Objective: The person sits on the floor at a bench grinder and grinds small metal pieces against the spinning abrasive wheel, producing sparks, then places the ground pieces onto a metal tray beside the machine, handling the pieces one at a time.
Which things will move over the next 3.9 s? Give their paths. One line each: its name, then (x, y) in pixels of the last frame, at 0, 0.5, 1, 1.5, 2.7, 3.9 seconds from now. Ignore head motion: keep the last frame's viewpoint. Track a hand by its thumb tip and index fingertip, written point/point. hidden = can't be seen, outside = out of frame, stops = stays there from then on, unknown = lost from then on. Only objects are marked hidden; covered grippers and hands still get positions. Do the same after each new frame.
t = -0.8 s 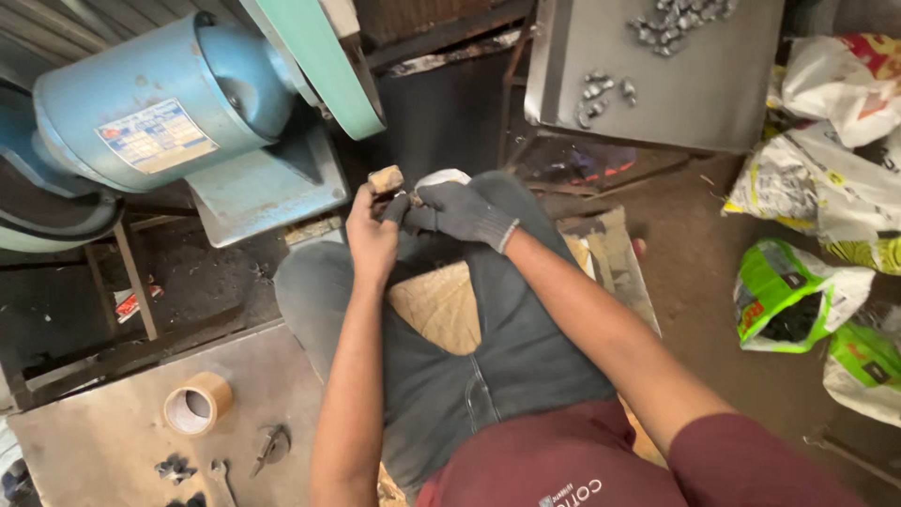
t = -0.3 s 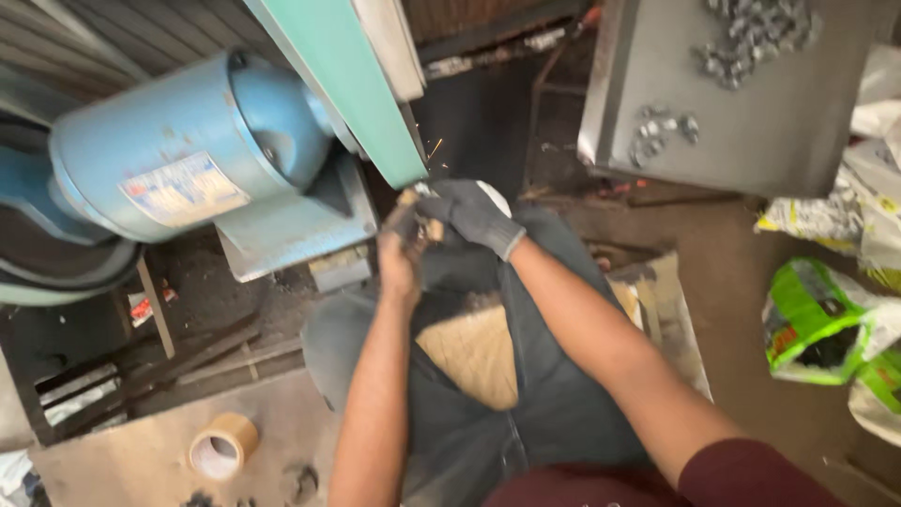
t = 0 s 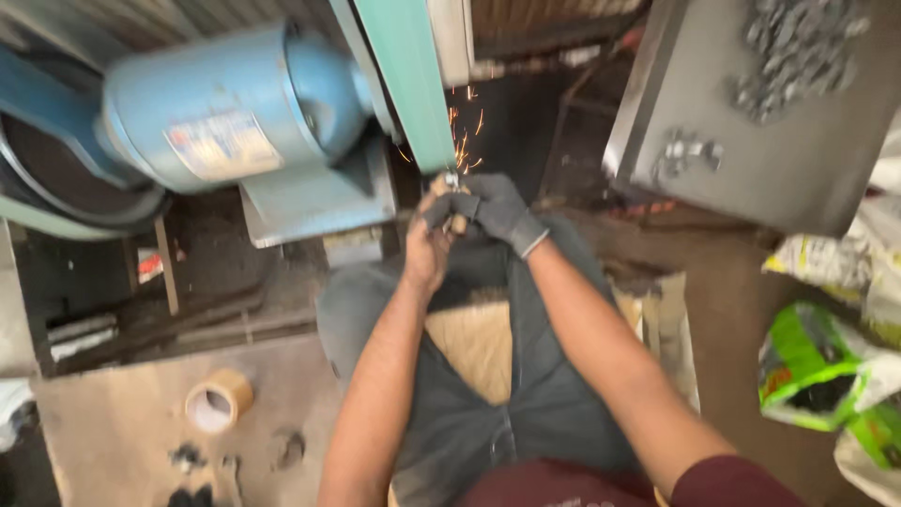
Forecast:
small shiny metal piece: (450, 180) (452, 179) (468, 203) (464, 175) (458, 182) (669, 119)
left hand: (439, 204)/(454, 185) (439, 207)/(443, 181) (448, 212)/(449, 215) (428, 193)/(447, 173) (433, 203)/(431, 185) (493, 249)/(494, 223)
right hand: (449, 198)/(445, 196) (453, 186)/(443, 186) (471, 208)/(463, 190) (471, 156)/(465, 149) (461, 191)/(458, 172) (665, 129)/(684, 118)

